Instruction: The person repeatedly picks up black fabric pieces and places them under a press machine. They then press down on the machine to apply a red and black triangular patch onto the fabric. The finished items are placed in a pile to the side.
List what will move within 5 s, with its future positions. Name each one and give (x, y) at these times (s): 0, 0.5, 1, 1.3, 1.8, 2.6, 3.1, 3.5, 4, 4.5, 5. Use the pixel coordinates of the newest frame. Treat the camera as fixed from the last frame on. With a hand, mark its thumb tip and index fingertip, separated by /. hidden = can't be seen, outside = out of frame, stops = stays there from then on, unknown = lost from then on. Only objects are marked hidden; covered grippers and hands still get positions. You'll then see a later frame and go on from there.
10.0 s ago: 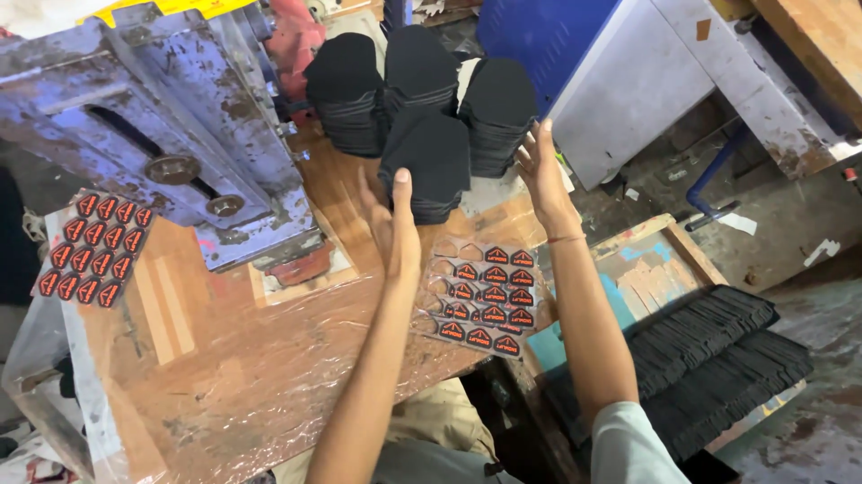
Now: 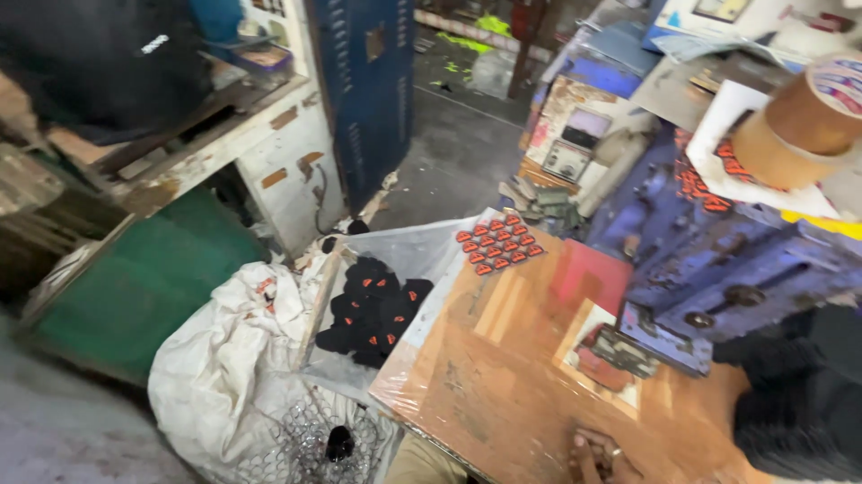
black fabric piece: hidden hidden hidden hidden outside (620, 383) (618, 388) (626, 385) (630, 392) (612, 386) (614, 391)
clear sheet with about eight red patches: hidden hidden outside outside outside outside outside outside outside (569, 418) (594, 410)
right hand: (581, 440)/(585, 436) (575, 443)/(577, 438) (580, 465)/(580, 456) outside outside (585, 430)/(623, 396) (592, 429)/(617, 397) outside outside (604, 461)/(612, 435) (621, 438)/(643, 415)

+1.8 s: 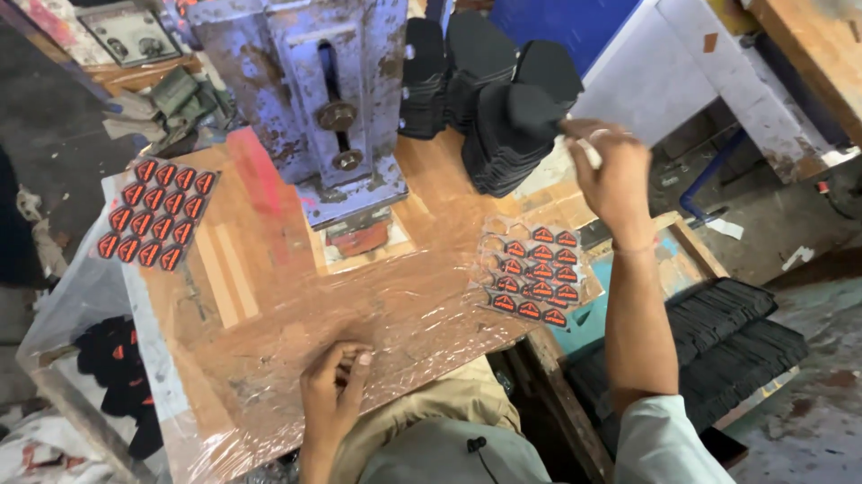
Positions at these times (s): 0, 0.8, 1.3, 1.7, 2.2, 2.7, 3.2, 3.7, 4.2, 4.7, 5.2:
black fabric piece: (533, 110) (363, 231) (364, 237) (365, 230) (375, 229) (360, 239) stops
clear sheet with about eight red patches: (532, 276) (532, 276) (532, 276) (532, 276) (541, 286) (358, 296) (374, 264) (373, 263) (373, 267) (362, 269) (362, 269)
left hand: (365, 353)/(365, 349) (365, 274)/(347, 231) (368, 282)/(348, 241) (372, 279)/(350, 238) (371, 279)/(352, 239) (372, 300)/(348, 243) (360, 293)/(349, 246) (361, 288)/(352, 244) (360, 304)/(345, 260) (317, 364)/(293, 334) (320, 358)/(297, 330)
right hand: (561, 154)/(562, 140) (388, 281)/(390, 226) (392, 274)/(388, 231) (471, 279)/(498, 235) (597, 277)/(603, 277) (419, 286)/(411, 259) (420, 253)/(421, 219) (416, 257)/(421, 224) (425, 277)/(425, 245) (433, 317)/(434, 309) (526, 195)/(546, 144)

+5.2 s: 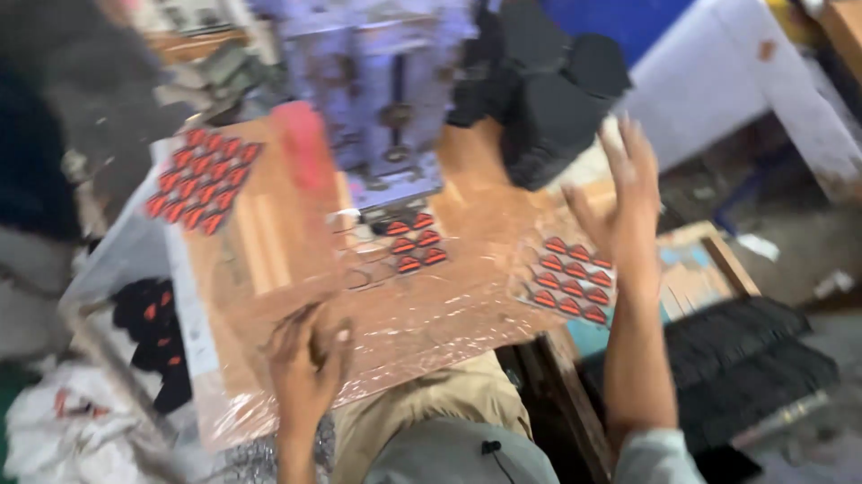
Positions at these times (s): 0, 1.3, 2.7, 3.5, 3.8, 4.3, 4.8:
black fabric piece: hidden (451, 269) (407, 221) (401, 219) (404, 225) stops
clear sheet with about eight red patches: (393, 249) (400, 248) (254, 303) stops
clear sheet with about twelve red patches: (568, 278) (568, 278) (568, 278) (417, 282) (425, 243) stops
left hand: (346, 334)/(327, 304) (405, 218)/(344, 156) (399, 266)/(383, 221) (391, 281)/(384, 228) (391, 269)/(359, 215) (392, 269)/(378, 222) (391, 271)/(380, 225)
right hand: (562, 194)/(589, 146) (457, 318)/(460, 300) (419, 268)/(420, 226) (470, 272)/(464, 253) (460, 231)/(459, 205) stops

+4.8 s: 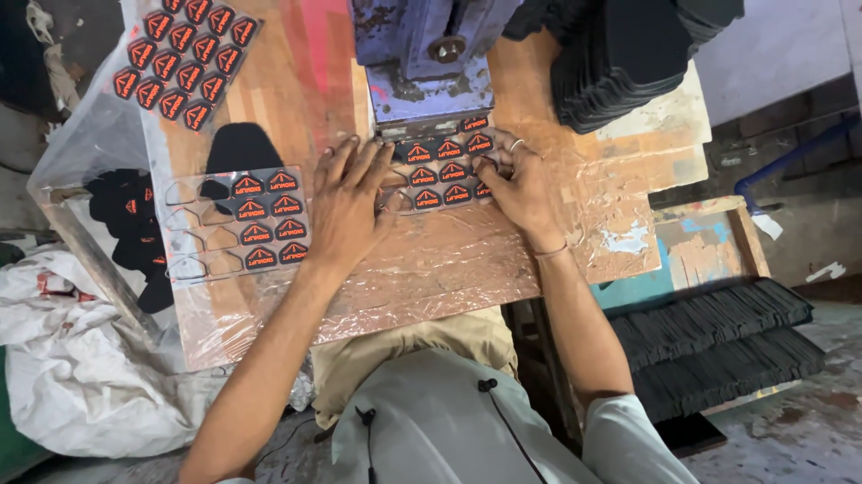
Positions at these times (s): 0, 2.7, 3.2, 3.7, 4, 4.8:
black fabric piece: (416, 147) (407, 140) (358, 198) (278, 235) (278, 243) (208, 236)
black fabric piece: hidden hidden hidden hidden (624, 56) (648, 109)
clear sheet with about twelve red patches: (438, 168) (455, 173) (409, 248) (340, 274) (331, 284) (277, 273)
left hand: (396, 198)/(386, 144) (415, 156)/(397, 116) (373, 234)/(356, 214) (294, 273)/(263, 219) (298, 266)/(280, 222) (236, 259)/(183, 222)

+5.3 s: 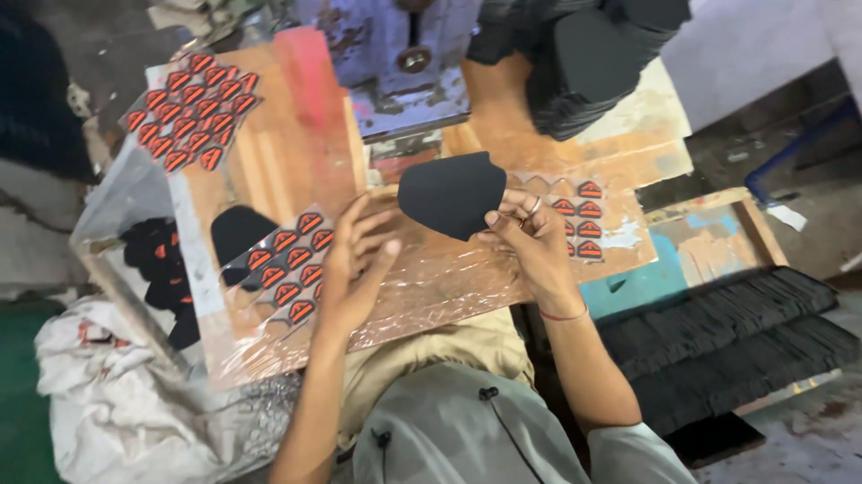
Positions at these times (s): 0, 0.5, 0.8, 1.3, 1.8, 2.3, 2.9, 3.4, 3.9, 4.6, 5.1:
stack of black fabric pieces: (582, 75) (582, 75) (582, 75) (582, 75) (578, 69) (579, 108) (579, 110) (576, 92) (589, 83) (599, 69) (599, 69)
black fabric piece: (451, 195) (422, 213) (416, 229) (414, 219) (412, 219) (412, 219) (412, 219) (412, 219) (412, 219) (430, 218) (414, 178)
left hand: (396, 245)/(362, 194) (387, 232)/(379, 207) (392, 237)/(384, 219) (397, 217)/(381, 184) (575, 77)/(552, 63) (565, 151)/(546, 73) (576, 128)/(554, 85) (591, 75)/(563, 80) (569, 172)/(538, 61) (472, 210)/(460, 160) (384, 229)/(354, 178)
right hand: (494, 214)/(490, 196) (462, 224)/(460, 220) (461, 245)/(473, 244) (671, 111)/(656, 89) (596, 84)/(602, 71) (573, 155)/(610, 100) (587, 131)/(620, 82) (621, 68)/(600, 102) (669, 67)/(615, 72) (579, 196)/(587, 161) (417, 253)/(424, 201)

